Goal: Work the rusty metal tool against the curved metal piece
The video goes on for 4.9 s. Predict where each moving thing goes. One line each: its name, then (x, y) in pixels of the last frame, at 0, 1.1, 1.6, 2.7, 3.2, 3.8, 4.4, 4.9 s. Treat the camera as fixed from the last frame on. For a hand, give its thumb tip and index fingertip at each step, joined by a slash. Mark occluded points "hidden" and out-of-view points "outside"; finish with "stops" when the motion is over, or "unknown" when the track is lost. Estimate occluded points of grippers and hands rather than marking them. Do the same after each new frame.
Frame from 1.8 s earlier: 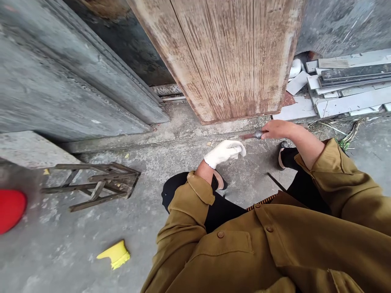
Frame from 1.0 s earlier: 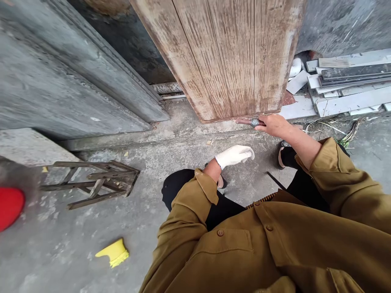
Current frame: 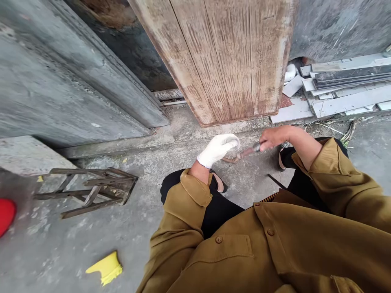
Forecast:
rusty rod tool wrapped with wire: (257, 147) (254, 147) (257, 154) (254, 132) (260, 109) (256, 161) (253, 135) (252, 123)
left hand: (239, 145)/(241, 149) (241, 143)/(241, 147) (243, 146)/(241, 151) (244, 146)/(242, 151) (243, 143)/(242, 149) (234, 138)/(234, 145) (252, 154)/(249, 158) (245, 145)/(244, 150)
right hand: (258, 150)/(265, 149) (259, 150)/(263, 150) (258, 156)/(265, 153) (255, 136)/(265, 137) (257, 114)/(258, 122) (260, 166)/(268, 163) (255, 138)/(264, 137) (253, 128)/(256, 134)

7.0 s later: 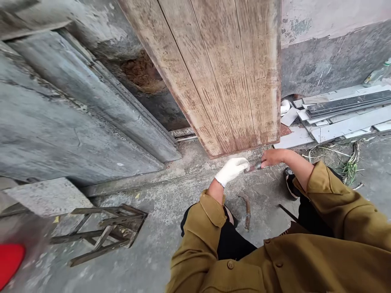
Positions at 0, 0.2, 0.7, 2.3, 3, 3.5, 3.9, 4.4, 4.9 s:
rusty rod tool wrapped with wire: (258, 165) (258, 171) (264, 160) (267, 174) (268, 177) (260, 147) (270, 150) (269, 181) (261, 156)
curved rusty metal piece: (248, 210) (248, 210) (254, 195) (247, 192) (245, 192) (247, 192) (246, 192) (243, 192) (248, 200)
left hand: (250, 166)/(250, 172) (250, 163)/(250, 168) (253, 170)/(253, 174) (256, 175)/(256, 177) (256, 174)/(256, 176) (257, 172)/(258, 176) (251, 167)/(251, 170) (250, 168)/(250, 171) (256, 180)/(256, 182)
right hand: (261, 169)/(267, 167) (261, 173)/(266, 173) (266, 164)/(272, 162) (266, 172)/(273, 171) (272, 178)/(279, 175) (260, 154)/(266, 155) (271, 156)/(268, 160) (275, 184)/(278, 179) (261, 161)/(270, 161)

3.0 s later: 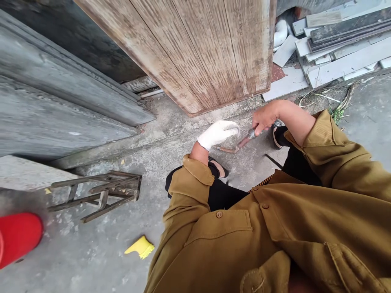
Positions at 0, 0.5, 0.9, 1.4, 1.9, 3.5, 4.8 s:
rusty rod tool wrapped with wire: (252, 133) (243, 99) (256, 102) (252, 139) (244, 109) (249, 139) (250, 116)
curved rusty metal piece: (228, 151) (230, 151) (228, 152) (225, 153) (230, 162) (259, 160) (256, 158)
left hand: (239, 131)/(239, 134) (239, 130)/(241, 133) (232, 124)/(233, 128) (231, 126)/(232, 129) (238, 139)/(239, 141) (227, 124)/(226, 126) (240, 133)/(237, 137)
right hand: (256, 134)/(264, 131) (244, 107)/(251, 108) (256, 110)/(253, 115) (259, 141)/(263, 135) (244, 117)/(255, 116) (248, 133)/(253, 125) (253, 121)/(262, 118)

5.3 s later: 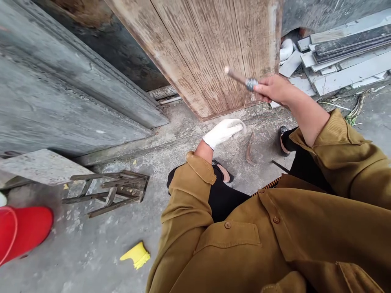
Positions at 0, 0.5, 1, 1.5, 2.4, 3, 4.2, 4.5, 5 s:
rusty rod tool wrapped with wire: (251, 85) (248, 117) (256, 137) (248, 89) (256, 120) (249, 92) (247, 106) (253, 106) (258, 70)
curved rusty metal piece: (249, 150) (243, 154) (240, 154) (242, 154) (244, 158) (242, 151) (239, 144) (249, 144) (242, 136)
left hand: (245, 127)/(244, 133) (238, 122)/(238, 126) (239, 126)/(239, 129) (245, 128)/(243, 133) (242, 128)/(241, 132) (246, 128)/(243, 133) (243, 124)/(241, 129) (245, 128)/(242, 134) (242, 124)/(242, 132)
right hand: (248, 90)/(256, 99) (249, 119)/(255, 124) (259, 140)/(265, 134) (244, 92)/(253, 101) (259, 124)/(266, 121) (249, 101)/(255, 105) (249, 116)/(255, 118) (254, 115)/(259, 113) (254, 83)/(256, 90)

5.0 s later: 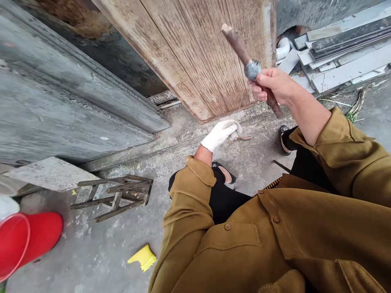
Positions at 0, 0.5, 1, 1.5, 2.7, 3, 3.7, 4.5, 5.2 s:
rusty rod tool wrapped with wire: (253, 71) (252, 131) (246, 94) (245, 107) (251, 128) (245, 113) (245, 100) (246, 104) (247, 113)
curved rusty metal piece: (241, 138) (235, 145) (243, 145) hidden (240, 144) (242, 146) (239, 145) (242, 148) (245, 152)
right hand: (249, 85)/(252, 91) (258, 134)/(261, 131) (246, 101)/(252, 103) (250, 116)/(252, 118) (256, 132)/(260, 129) (248, 124)/(255, 124) (247, 110)/(253, 114) (248, 112)/(253, 116) (250, 120)/(257, 123)

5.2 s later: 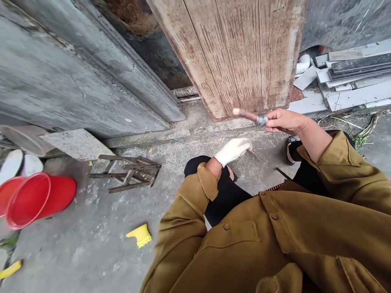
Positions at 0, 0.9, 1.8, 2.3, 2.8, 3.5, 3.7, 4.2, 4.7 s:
rusty rod tool wrapped with wire: (261, 120) (261, 116) (264, 126) (259, 134) (266, 142) (267, 145) (263, 155) (266, 138) (263, 109)
curved rusty metal piece: (253, 154) (253, 156) (250, 155) (248, 153) (260, 151) (260, 159) (260, 159) (258, 159) (253, 155)
left hand: (251, 143)/(251, 150) (257, 147)/(257, 149) (257, 149)/(257, 154) (252, 142)/(253, 146) (252, 146)/(252, 150) (257, 152)/(255, 156) (253, 146)/(252, 149) (257, 152)/(255, 157) (254, 146)/(254, 151)
right hand: (264, 127)/(268, 130) (261, 123)/(266, 126) (268, 131)/(272, 130) (265, 141)/(267, 141) (271, 145)/(274, 143) (271, 147)/(274, 145) (271, 157)/(272, 154) (270, 141)/(273, 140) (264, 117)/(265, 120)

